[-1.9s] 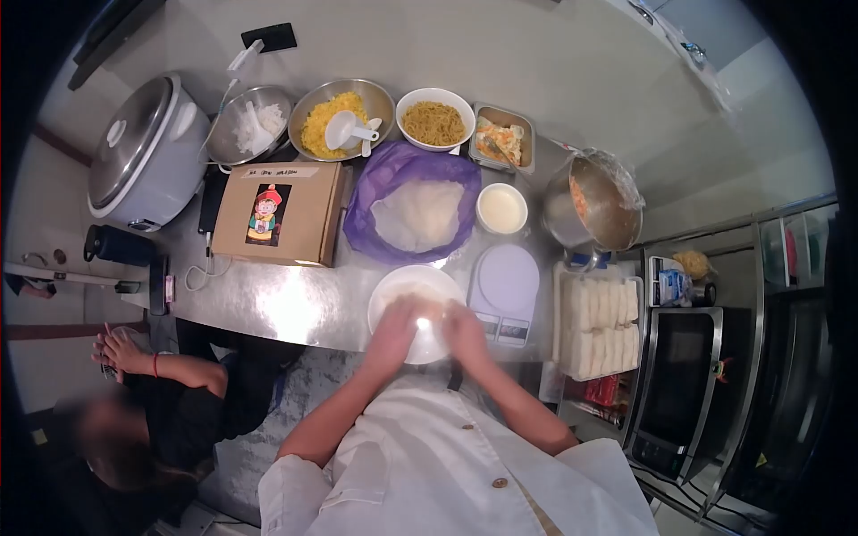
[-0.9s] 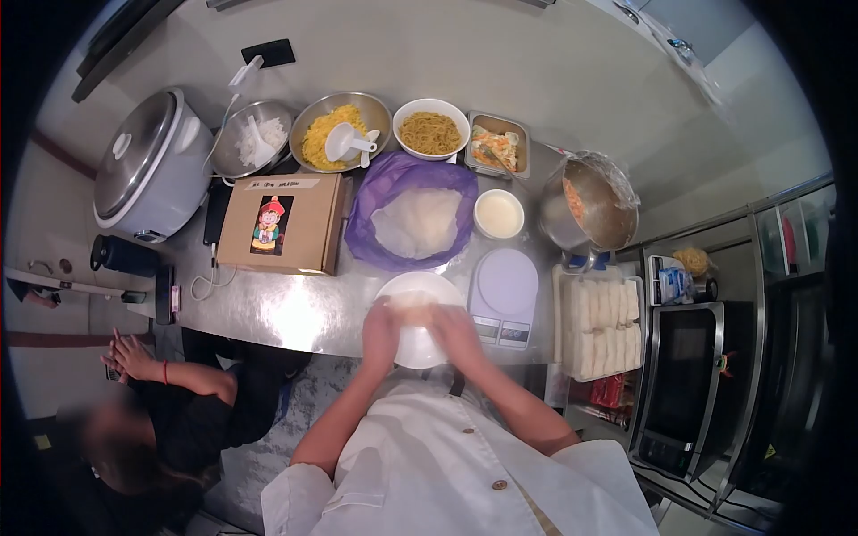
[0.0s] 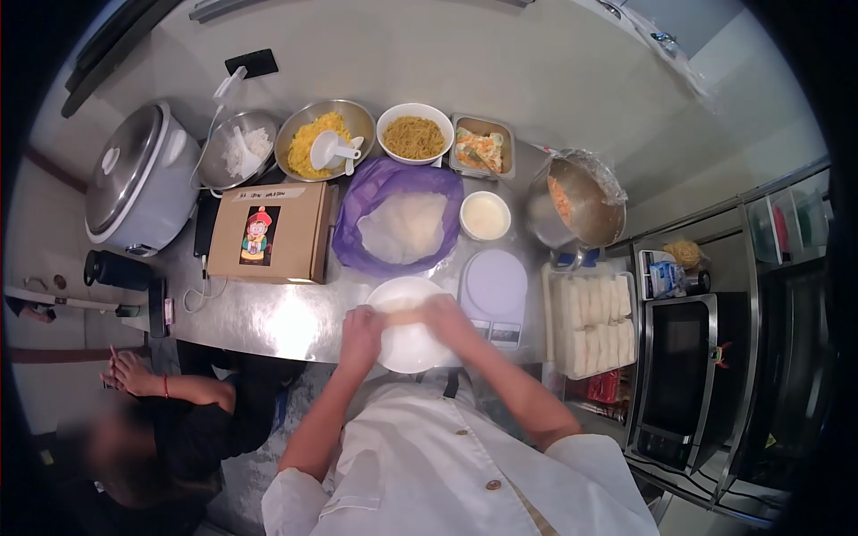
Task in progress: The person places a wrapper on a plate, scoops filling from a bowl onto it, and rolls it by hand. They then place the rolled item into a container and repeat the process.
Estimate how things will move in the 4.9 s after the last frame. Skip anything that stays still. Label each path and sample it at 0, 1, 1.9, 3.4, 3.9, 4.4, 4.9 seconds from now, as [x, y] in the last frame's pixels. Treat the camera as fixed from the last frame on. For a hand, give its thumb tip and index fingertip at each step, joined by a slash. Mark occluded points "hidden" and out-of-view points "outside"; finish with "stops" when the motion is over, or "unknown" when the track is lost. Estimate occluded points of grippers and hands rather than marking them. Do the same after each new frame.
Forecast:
left hand: [379, 328]/[383, 316] [380, 319]/[386, 300] [402, 311]/[399, 308] [413, 324]/[400, 314] [416, 333]/[402, 314] stops
right hand: [423, 321]/[418, 310] [411, 314]/[406, 292] [413, 336]/[413, 315] [425, 296]/[424, 288] [474, 210]/[477, 213] [448, 282]/[438, 282] [424, 303]/[416, 297]

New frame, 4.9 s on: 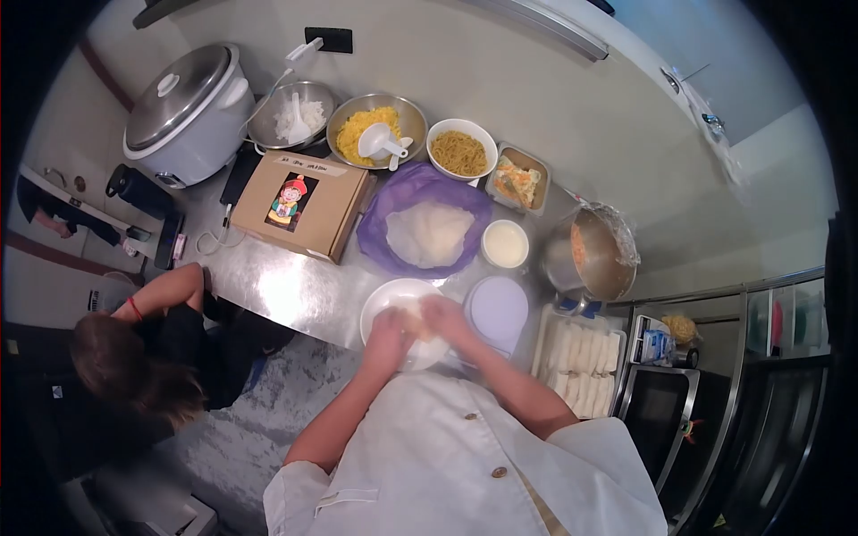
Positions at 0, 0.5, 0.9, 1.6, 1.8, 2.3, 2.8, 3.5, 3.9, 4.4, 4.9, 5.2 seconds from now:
spring roll: [416, 324] [415, 331] [419, 327] [416, 325] [411, 325] [410, 319] [407, 309] [404, 309] [410, 315] [443, 333] [588, 343] [582, 337]
left hand: [414, 337]/[402, 312] [415, 338]/[404, 313] [411, 337]/[402, 311] [389, 332]/[398, 309] [387, 327]/[395, 311] [388, 315]/[390, 311] [390, 312]/[393, 301] [394, 307]/[393, 298] [406, 305]/[406, 302] [447, 317]/[441, 301] [461, 331]/[462, 318] [469, 343]/[469, 333]
right hand: [428, 308]/[422, 302] [393, 299]/[381, 296] [435, 320]/[429, 310] [429, 339]/[437, 316] [420, 344]/[428, 320] [426, 330]/[429, 325] [419, 328]/[422, 310] [408, 326]/[414, 302] [411, 330]/[419, 311] [429, 345]/[439, 330] [579, 344]/[585, 349] [576, 337]/[586, 336]

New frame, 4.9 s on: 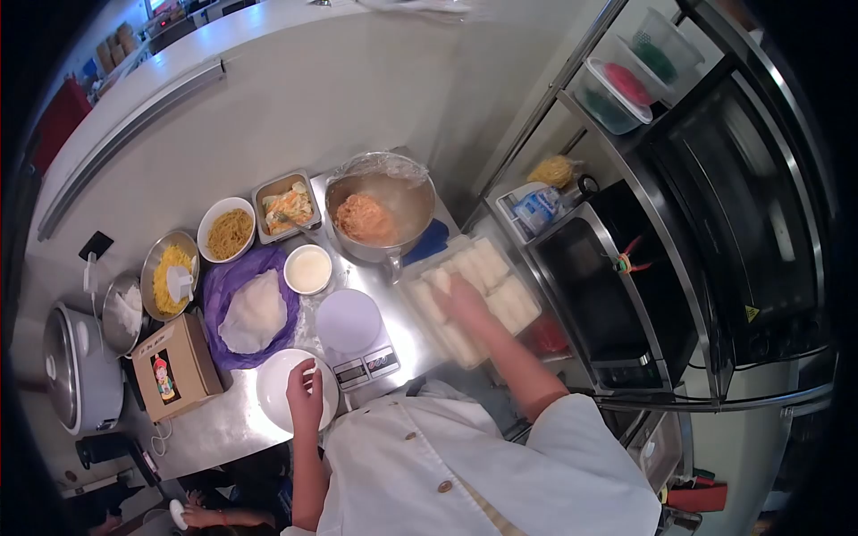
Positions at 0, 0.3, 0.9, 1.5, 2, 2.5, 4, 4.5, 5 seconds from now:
spring roll: [441, 281] [437, 277] [448, 283] [424, 296] stops
thin translucent wrapper: [253, 312] [253, 312] [253, 312] [253, 312] [250, 311] [278, 350] [340, 326] stops
left hand: [317, 372]/[312, 362] [330, 377]/[327, 368] [331, 382]/[326, 374] [287, 348]/[280, 344] [261, 347]/[252, 347] [261, 330]/[262, 328] [319, 341]/[309, 323] [281, 385]/[275, 373] [274, 399]/[269, 389]
right hand: [433, 290]/[449, 285] [430, 284]/[445, 272] [452, 296]/[438, 274] [459, 279]/[468, 287] [440, 310]/[438, 304] [370, 323]/[367, 313] [368, 331]/[359, 309] [371, 229]/[375, 202] [364, 229]/[369, 227]

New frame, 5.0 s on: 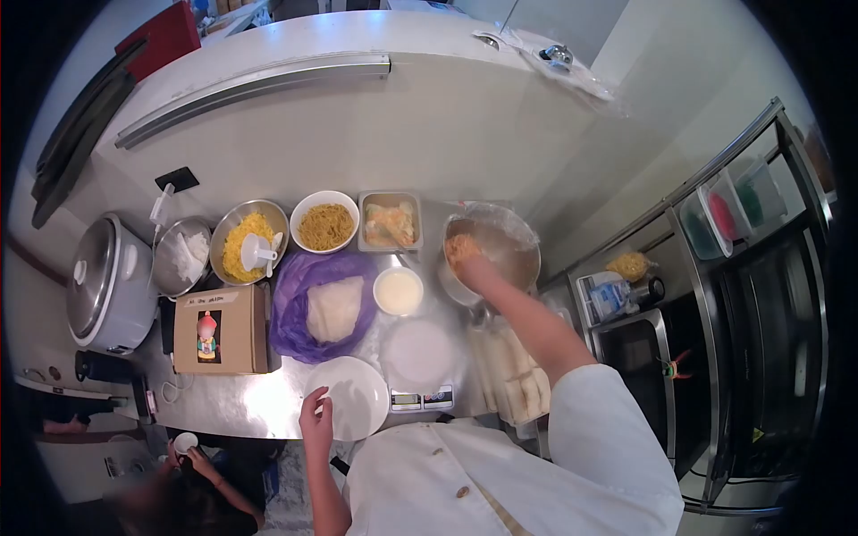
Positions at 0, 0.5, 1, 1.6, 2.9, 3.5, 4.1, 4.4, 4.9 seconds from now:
right hand: [462, 271]/[465, 270] [460, 272]/[463, 271] [457, 257]/[456, 251] [459, 267]/[459, 261] [468, 274]/[479, 270] [474, 253]/[484, 254] [455, 275]/[461, 267] [456, 272]/[461, 266] [469, 247]/[478, 251]

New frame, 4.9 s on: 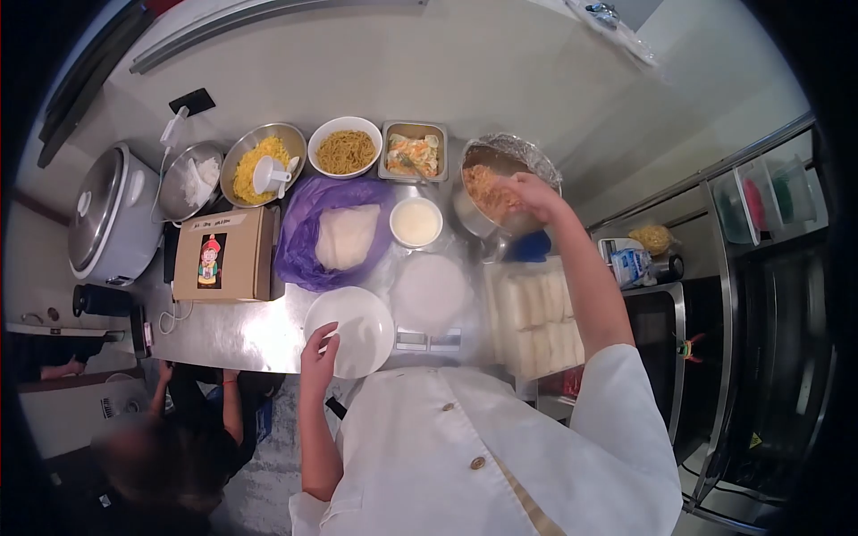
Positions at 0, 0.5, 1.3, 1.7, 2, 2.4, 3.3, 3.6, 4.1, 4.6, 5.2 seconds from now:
portion of orange filling: [501, 200] [504, 207] [428, 286] stops
small portion of orange filling: hidden hidden hidden hidden hidden hidden hidden hidden hidden [504, 205] [515, 189]
right hand: [497, 183]/[505, 188] [499, 190]/[504, 196] [429, 299]/[417, 277] [460, 241]/[458, 225] [507, 189]/[511, 176] [499, 234]/[493, 218] [476, 235]/[486, 232] [485, 228]/[486, 226] [464, 232]/[467, 226] [511, 220]/[513, 222] [511, 197]/[502, 186]

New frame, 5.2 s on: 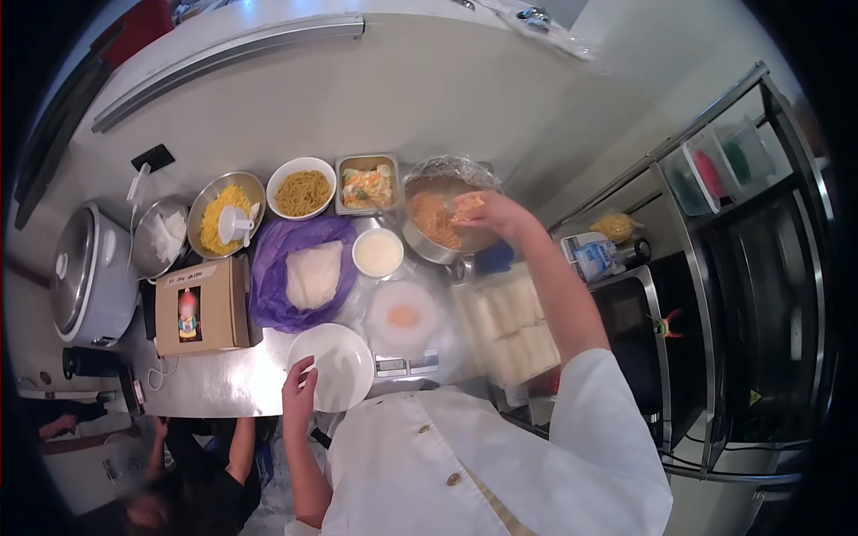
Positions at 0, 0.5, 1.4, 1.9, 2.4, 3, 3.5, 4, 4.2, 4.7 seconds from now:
small portion of orange filling: [466, 206] [463, 211] [413, 298] stops
left hand: [316, 372]/[312, 359] [307, 373]/[305, 361] [290, 376]/[291, 363] [297, 369]/[297, 356] [312, 368]/[310, 356] [329, 361]/[327, 349] [338, 356]/[337, 344] [349, 354]/[347, 341] [346, 355]/[343, 344] unknown
right hand: [464, 214]/[454, 205] [457, 204]/[452, 204] [406, 301]/[407, 297] [423, 312]/[410, 299] [435, 306]/[430, 300] [502, 197]/[501, 189] [464, 257]/[463, 251] [420, 311]/[410, 296] [420, 311]/[409, 296] [435, 309]/[421, 284]

